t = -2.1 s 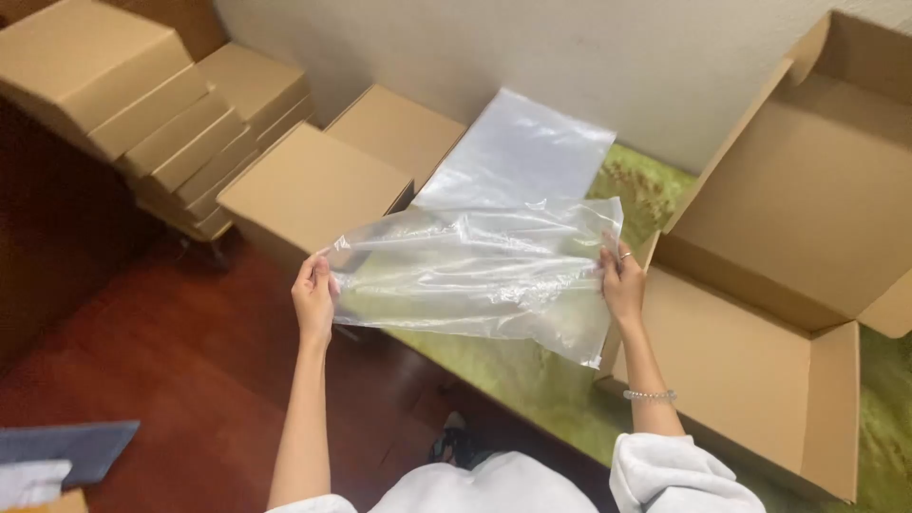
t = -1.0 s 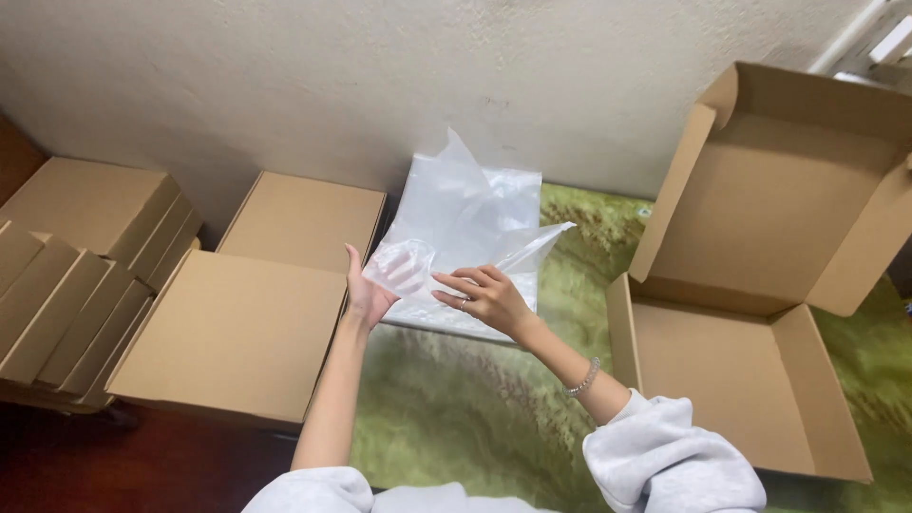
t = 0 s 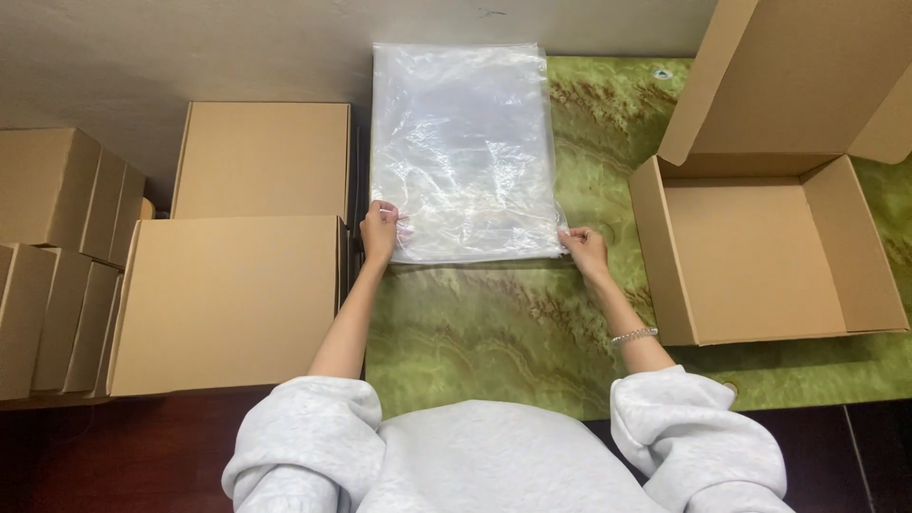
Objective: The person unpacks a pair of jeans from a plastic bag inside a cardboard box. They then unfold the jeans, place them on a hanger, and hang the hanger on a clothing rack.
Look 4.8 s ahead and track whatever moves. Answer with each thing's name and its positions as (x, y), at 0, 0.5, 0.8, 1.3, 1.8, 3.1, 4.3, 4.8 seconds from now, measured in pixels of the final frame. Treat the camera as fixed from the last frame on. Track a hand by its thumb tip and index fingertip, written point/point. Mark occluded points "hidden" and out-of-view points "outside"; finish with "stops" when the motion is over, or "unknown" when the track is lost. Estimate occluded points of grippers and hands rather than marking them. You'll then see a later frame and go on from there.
left hand: (394, 212)/(393, 212) (377, 210)/(366, 202) (472, 234)/(469, 215) (469, 242)/(466, 225) (458, 207)/(438, 181) (454, 113)/(444, 95) (407, 65)/(395, 47) (398, 90)/(388, 76)
right hand: (557, 233)/(566, 233) (556, 232)/(562, 238) (548, 237)/(557, 244) (455, 216)/(455, 193) (499, 206)/(514, 176) (455, 114)/(458, 91) (522, 66)/(534, 49) (508, 97)/(515, 76)

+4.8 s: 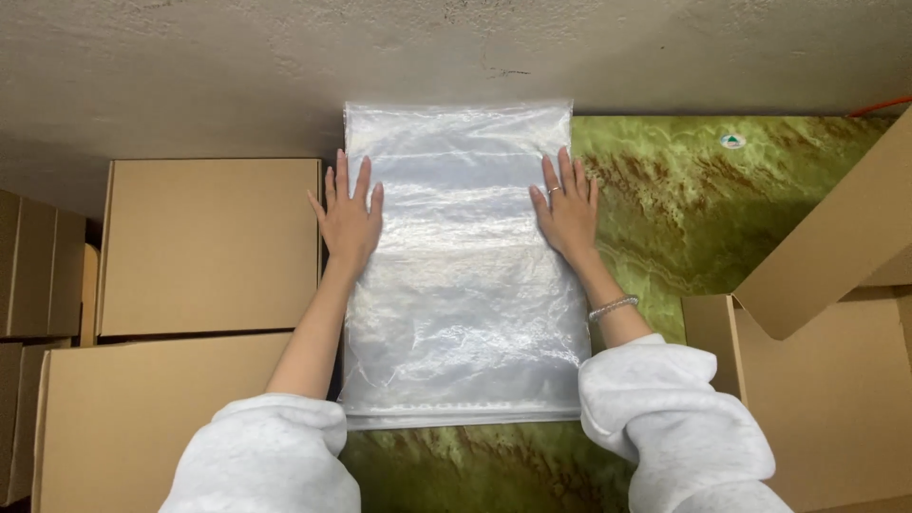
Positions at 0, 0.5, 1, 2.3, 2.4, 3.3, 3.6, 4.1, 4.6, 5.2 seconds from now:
left hand: (380, 186)/(367, 161) (457, 278)/(445, 249) (392, 301)/(381, 270) (410, 361)/(401, 327) (406, 362)/(397, 327) (475, 259)/(470, 226) (434, 248)/(423, 215) (406, 229)/(387, 203) (410, 234)/(393, 206) (410, 227)/(388, 199)
right hand: (531, 191)/(542, 158) (463, 273)/(468, 239) (544, 272)/(559, 238) (417, 310)/(413, 273) (454, 273)/(461, 233) (485, 234)/(497, 200) (484, 235)/(497, 201) (484, 235)/(496, 199) (382, 217)/(367, 184) (426, 164)/(432, 129)

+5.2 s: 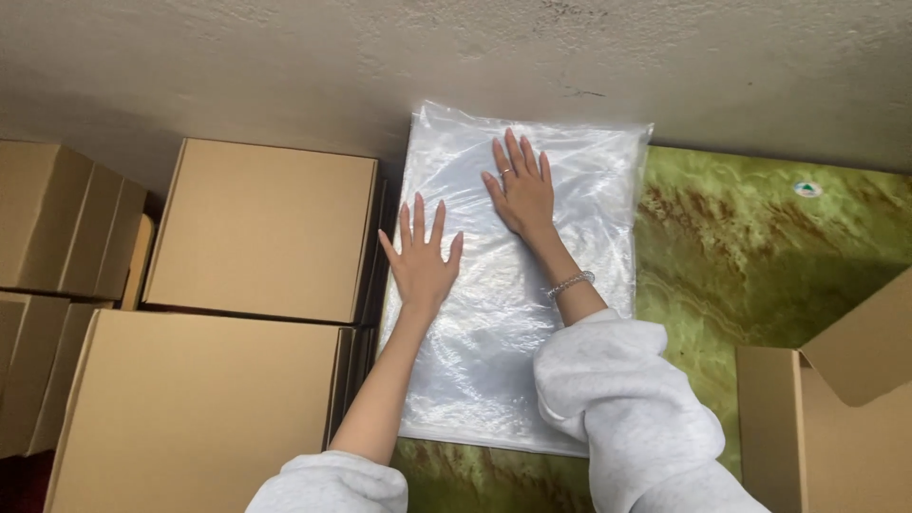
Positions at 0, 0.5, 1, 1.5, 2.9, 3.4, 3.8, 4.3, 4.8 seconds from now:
left hand: (462, 237)/(442, 206) (464, 235)/(444, 206) (463, 239)/(442, 210) (466, 236)/(445, 207) (504, 167)/(489, 140) (455, 221)/(433, 192) (479, 274)/(463, 243) (482, 354)/(465, 322) (438, 385)/(417, 345)
right hand: (483, 176)/(493, 142) (596, 195)/(620, 167) (592, 262)/(601, 229) (475, 258)/(475, 225) (573, 185)/(585, 156) (545, 211)/(551, 173) (603, 280)/(615, 247) (488, 366)/(494, 327) (563, 381)/(583, 341)

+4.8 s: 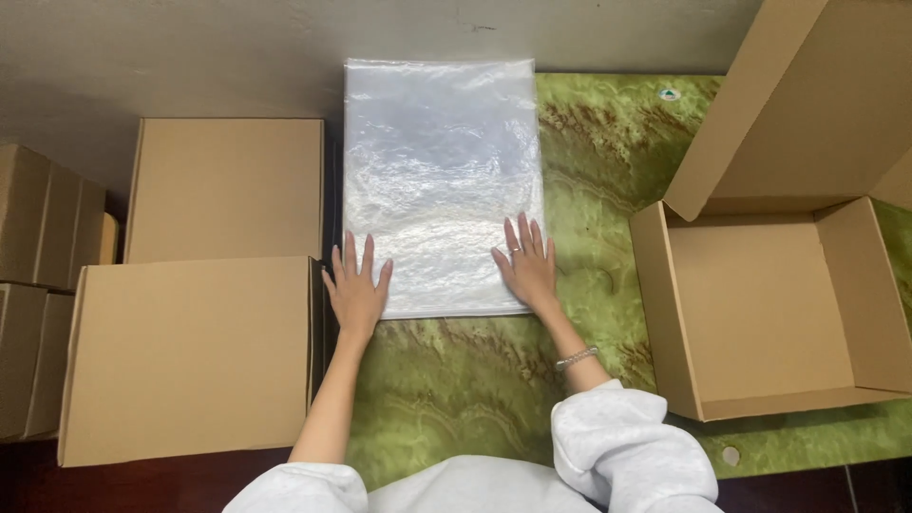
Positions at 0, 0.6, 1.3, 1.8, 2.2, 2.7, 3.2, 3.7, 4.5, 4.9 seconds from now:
brown cardboard mailer box: (764, 282) (764, 282) (764, 282) (764, 282) (767, 263) (823, 285) (845, 288) (788, 291) (745, 281) (741, 284)
left hand: (391, 263)/(371, 238) (365, 290)/(345, 265) (530, 228)/(534, 222) (746, 172)/(680, 138) (785, 158)/(729, 125) (887, 205)/(867, 115) outside (807, 276)/(787, 230) (725, 341)/(701, 315) (770, 364)/(721, 323)
right hand: (492, 251)/(506, 222) (541, 293)/(550, 268) (750, 344)/(752, 323) outside outside outside outside outside outside outside

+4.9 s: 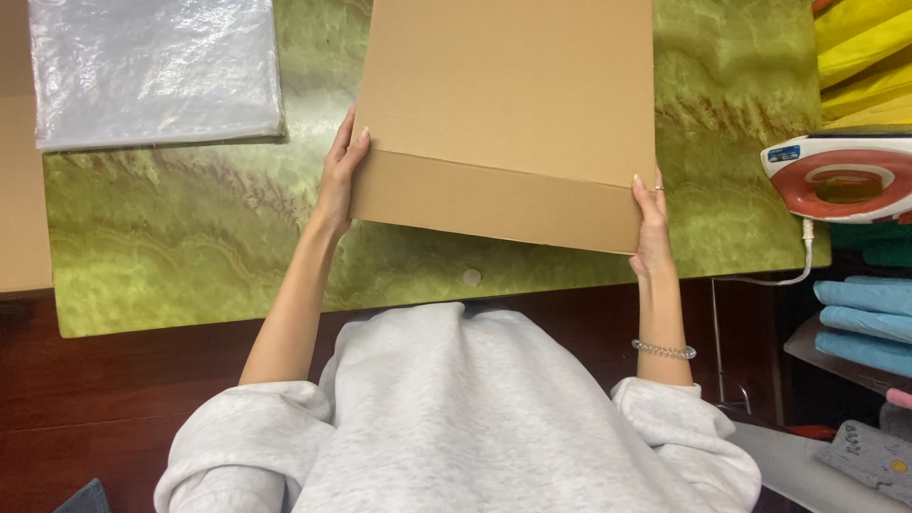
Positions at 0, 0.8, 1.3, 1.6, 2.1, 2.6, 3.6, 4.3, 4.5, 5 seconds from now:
brown cardboard mailer box: (507, 103) (498, 111) (501, 97) (504, 85) (503, 71) (504, 74) outside outside outside outside
left hand: (370, 129)/(359, 101) (387, 155)/(363, 170) (385, 149)/(362, 168) (388, 149)/(357, 158) (466, 167)/(477, 140) (367, 124)/(348, 130) outside outside outside outside
right hand: (634, 184)/(652, 161) (591, 191)/(617, 207) (592, 192)/(620, 204) (592, 193)/(627, 188) (478, 201)/(479, 148) (607, 159)/(631, 160) (269, 210)/(264, 200) outside outside outside

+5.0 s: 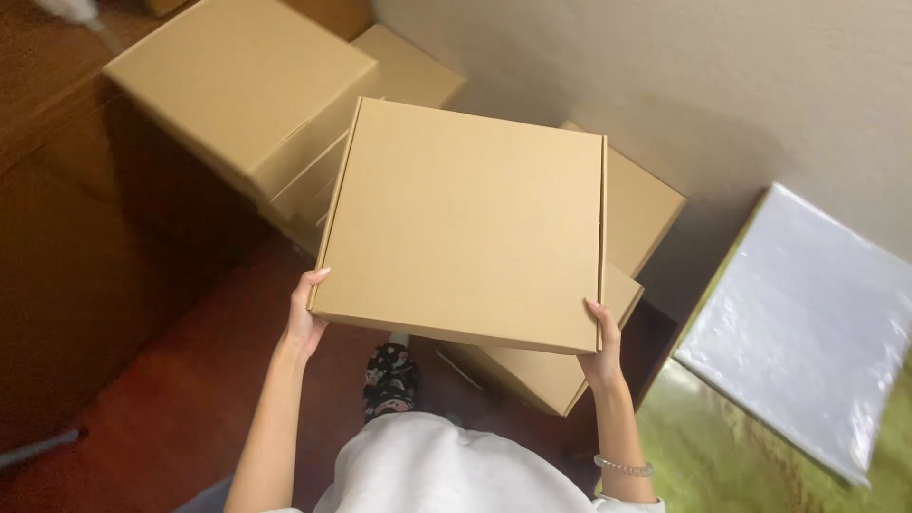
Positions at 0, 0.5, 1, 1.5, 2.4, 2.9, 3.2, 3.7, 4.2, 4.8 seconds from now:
brown cardboard mailer box: (467, 225) (563, 172) (587, 159) (607, 167) (602, 183) stops
brown cardboard mailer box: (549, 363) (549, 363) (549, 363) (549, 363) (549, 363) (549, 363) (533, 260) (541, 270) (517, 306) outside
left hand: (326, 269)/(338, 272) (462, 150)/(462, 167) (505, 156)/(501, 163) (532, 147)/(530, 161) (527, 158)/(520, 170) (491, 217)/(477, 218) (473, 231)/(462, 243) (444, 249)/(436, 256) (424, 261)/(417, 268) (360, 330)/(355, 334)
right hand: (594, 304)/(575, 297) (654, 243)/(652, 262) (630, 269)/(617, 269) (620, 279)/(605, 275) (620, 287)/(607, 279) (607, 306)/(587, 298) (569, 362)/(592, 375) (589, 372)/(588, 374) (584, 391)/(582, 397) (596, 494)/(599, 494)

